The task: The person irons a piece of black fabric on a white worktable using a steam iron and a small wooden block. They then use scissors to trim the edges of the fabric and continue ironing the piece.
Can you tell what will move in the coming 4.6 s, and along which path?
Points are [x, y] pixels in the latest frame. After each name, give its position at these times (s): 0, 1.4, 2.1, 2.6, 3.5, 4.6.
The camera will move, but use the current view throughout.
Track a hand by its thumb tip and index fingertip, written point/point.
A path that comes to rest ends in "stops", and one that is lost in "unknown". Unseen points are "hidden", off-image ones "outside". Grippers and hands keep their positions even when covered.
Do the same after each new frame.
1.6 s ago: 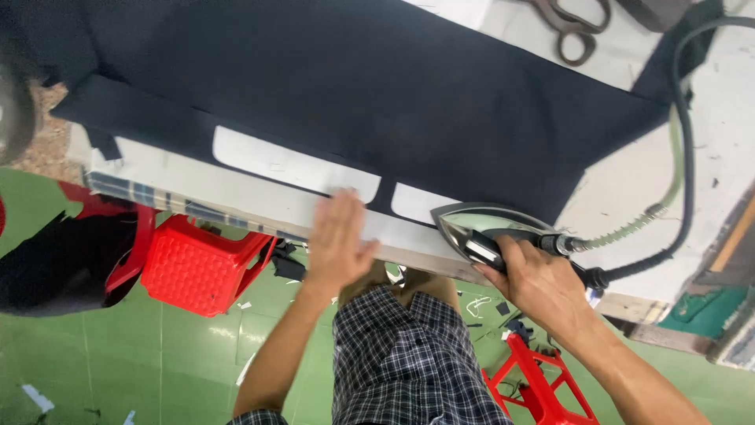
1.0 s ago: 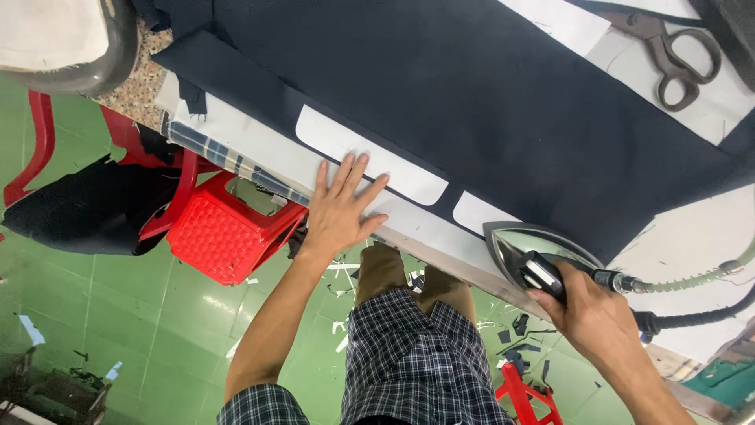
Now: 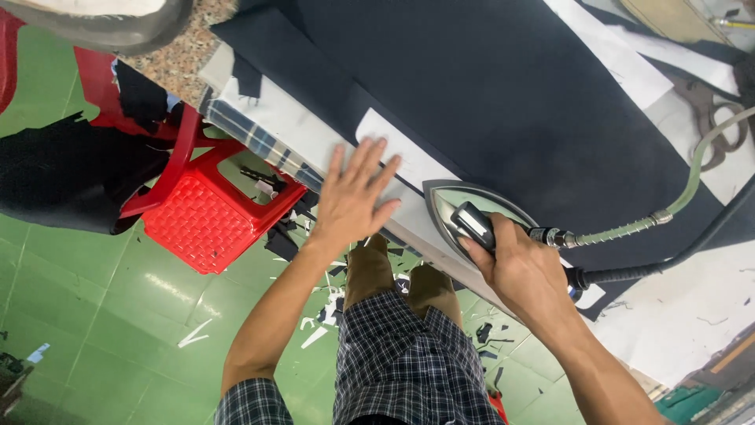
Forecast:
steam iron: [486, 228] [369, 148] [340, 145] [336, 151] [345, 151] [404, 188]
left hand: [405, 198]/[405, 153] [293, 126]/[264, 70] [149, 223]/[125, 175] [235, 220]/[229, 193] [241, 210]/[225, 181] [330, 208]/[301, 166]
right hand: [467, 246]/[493, 220] [350, 162]/[379, 131] [316, 135]/[352, 110] [305, 131]/[329, 94] [310, 148]/[342, 111] [363, 183]/[394, 158]

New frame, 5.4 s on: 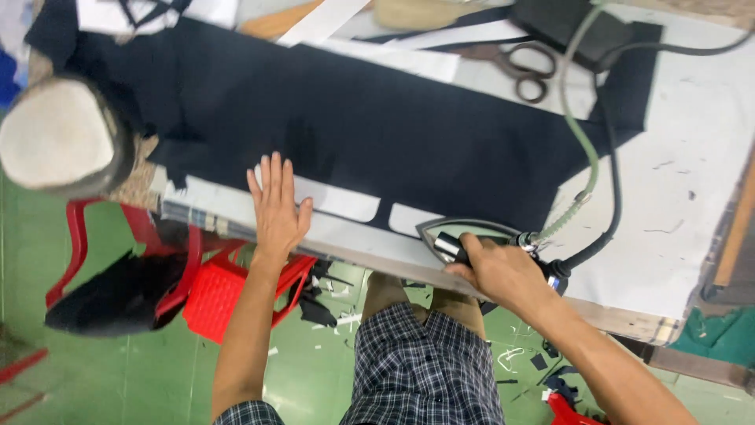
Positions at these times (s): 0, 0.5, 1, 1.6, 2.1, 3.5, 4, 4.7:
steam iron: [481, 246] [500, 251] [499, 249] [491, 251] [397, 229] [693, 193] [715, 180] [715, 180]
dark wooden block: [569, 26] [581, 36] [497, 42] [275, 193] [235, 183] [488, 235] [345, 123] [302, 104]
large tailor's scissors: [501, 59] [501, 59] [501, 59] [501, 59] [501, 59] [501, 59] [501, 59] [610, 101]
left hand: [311, 196]/[289, 161] [543, 42]/outside [470, 67]/[520, 19] [266, 216]/[285, 180] [226, 204]/[236, 158] [473, 255]/[487, 229] [344, 157]/[337, 124] [424, 239]/[404, 211]
right hand: [450, 271]/[465, 243] [456, 267]/[475, 234] [461, 265]/[480, 253] [469, 274]/[483, 248] [363, 250]/[378, 224] [737, 151]/[743, 166] [595, 157]/[596, 135] [637, 153]/[640, 133]

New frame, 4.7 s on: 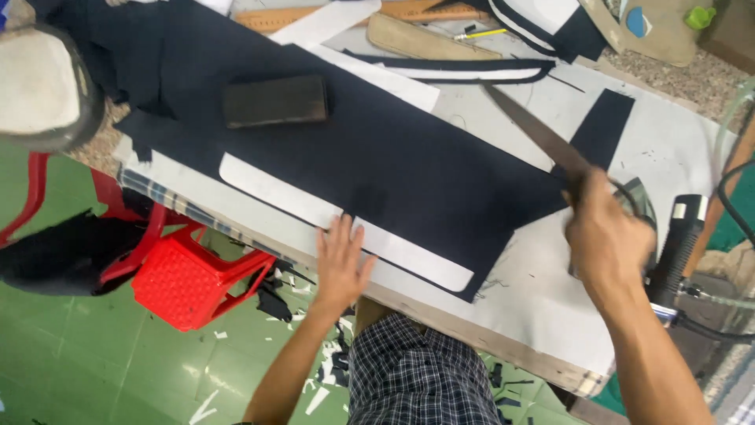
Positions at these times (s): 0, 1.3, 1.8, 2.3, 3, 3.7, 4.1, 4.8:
large tailor's scissors: [566, 159] [594, 322] [543, 302] [541, 300] [505, 283] [471, 265] [442, 252] [406, 235]
left hand: [375, 255]/[359, 225] [477, 304]/[444, 283] [478, 303]/[447, 282] [477, 303]/[445, 282] [475, 304]/[444, 281] [437, 290]/[401, 267] [409, 265]/[369, 243] [407, 265]/[369, 244]
right hand: [582, 212]/[588, 194] [623, 346]/[609, 341] [577, 332]/[562, 325] [574, 328]/[564, 323] [531, 308]/[525, 302] [493, 288]/[496, 284] [462, 275]/[470, 274] [428, 258]/[438, 259]

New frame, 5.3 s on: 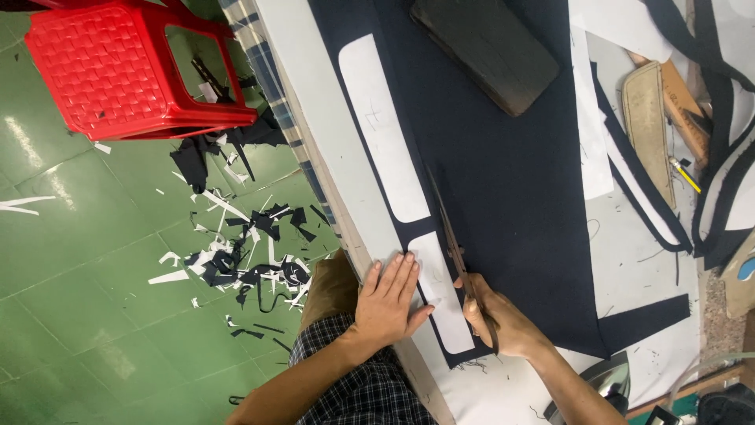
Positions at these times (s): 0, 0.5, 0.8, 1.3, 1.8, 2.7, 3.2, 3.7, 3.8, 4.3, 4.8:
dark wooden block: [486, 50] [486, 50] [509, 32] [518, 33] stops
large tailor's scissors: [461, 267] [462, 266] [462, 263] [447, 234] [448, 226] [423, 158] [420, 141] [309, 194] [280, 190] [263, 63] [267, 63]
left hand: [435, 308]/[418, 263] [442, 154]/[415, 99] [497, 32]/outside [384, 192]/[360, 135] [385, 189]/[362, 133] [381, 182]/[362, 132] [380, 187]/[361, 131] [311, 16]/outside [308, 14]/outside outside outside
right hand: [465, 304]/[452, 292] [469, 304]/[450, 295] [472, 302]/[454, 295] [459, 269]/[439, 266] [457, 260]/[441, 258] [426, 189]/[415, 199] [423, 173]/[417, 189] [286, 215]/[291, 226] [252, 209]/[283, 223] [210, 57]/[211, 59] [214, 54]/[215, 60]

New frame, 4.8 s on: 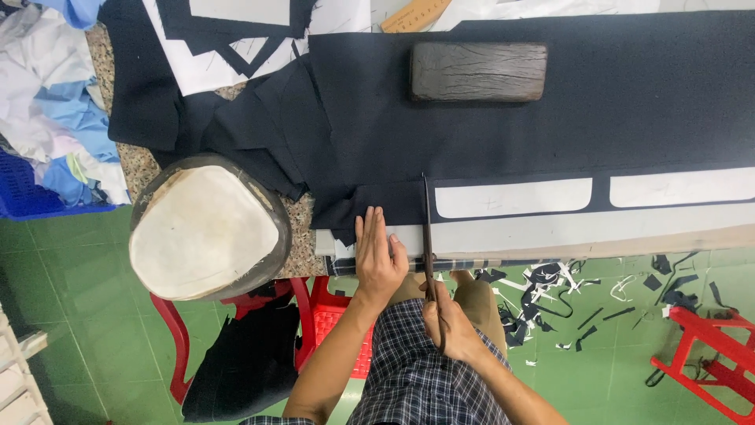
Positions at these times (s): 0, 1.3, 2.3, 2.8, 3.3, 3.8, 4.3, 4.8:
large tailor's scissors: [429, 266] [561, 318] [604, 255] [609, 257] [597, 252] outside outside outside
left hand: [391, 235]/[380, 215] [413, 236]/[394, 214] [529, 238]/[504, 199] [526, 238]/[505, 199] [524, 237]/[505, 201] [540, 240]/[525, 203] [612, 238]/[598, 201] [620, 236]/[614, 199]
right hand: [426, 302]/[415, 294] [556, 345]/[527, 349] [597, 295]/[566, 286] [600, 297]/[574, 298] [586, 284]/[569, 289] [735, 357]/[690, 345] outside/[719, 287] [754, 290]/[716, 278]

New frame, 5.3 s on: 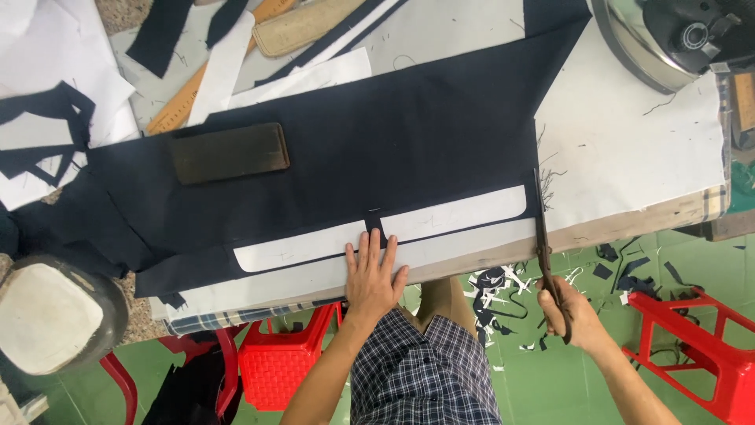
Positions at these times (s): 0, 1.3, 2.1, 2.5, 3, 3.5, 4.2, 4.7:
steam iron: [670, 38] [670, 38] [670, 38] [670, 38] [664, 23] [693, 5] stops
dark wooden block: [230, 153] [230, 153] [230, 153] [230, 153] [230, 153] [230, 153] [229, 149] [140, 65]
large tailor's scissors: [545, 260] [484, 64] [430, 5] outside stops
black cuff piece with white interfacing: [301, 246] [301, 246] [301, 246] [301, 246] [320, 271] [202, 38] outside outside
black cuff piece with white interfacing: [454, 214] [457, 210] [331, 239] [328, 239] [315, 244] [220, 29] outside outside
left hand: [408, 268]/[394, 236] [424, 229]/[432, 213] [322, 259]/[313, 226] [321, 262]/[321, 224] [319, 261]/[313, 246] [214, 3]/[188, 15] [263, 165]/[246, 112] [196, 75]/[155, 17]
right hand: [540, 296]/[535, 292] [492, 119]/[504, 79] [475, 87]/[480, 46] [555, 171]/[576, 147] outside [500, 62]/[500, 43] [443, 90]/[449, 48] [444, 91]/[455, 50]

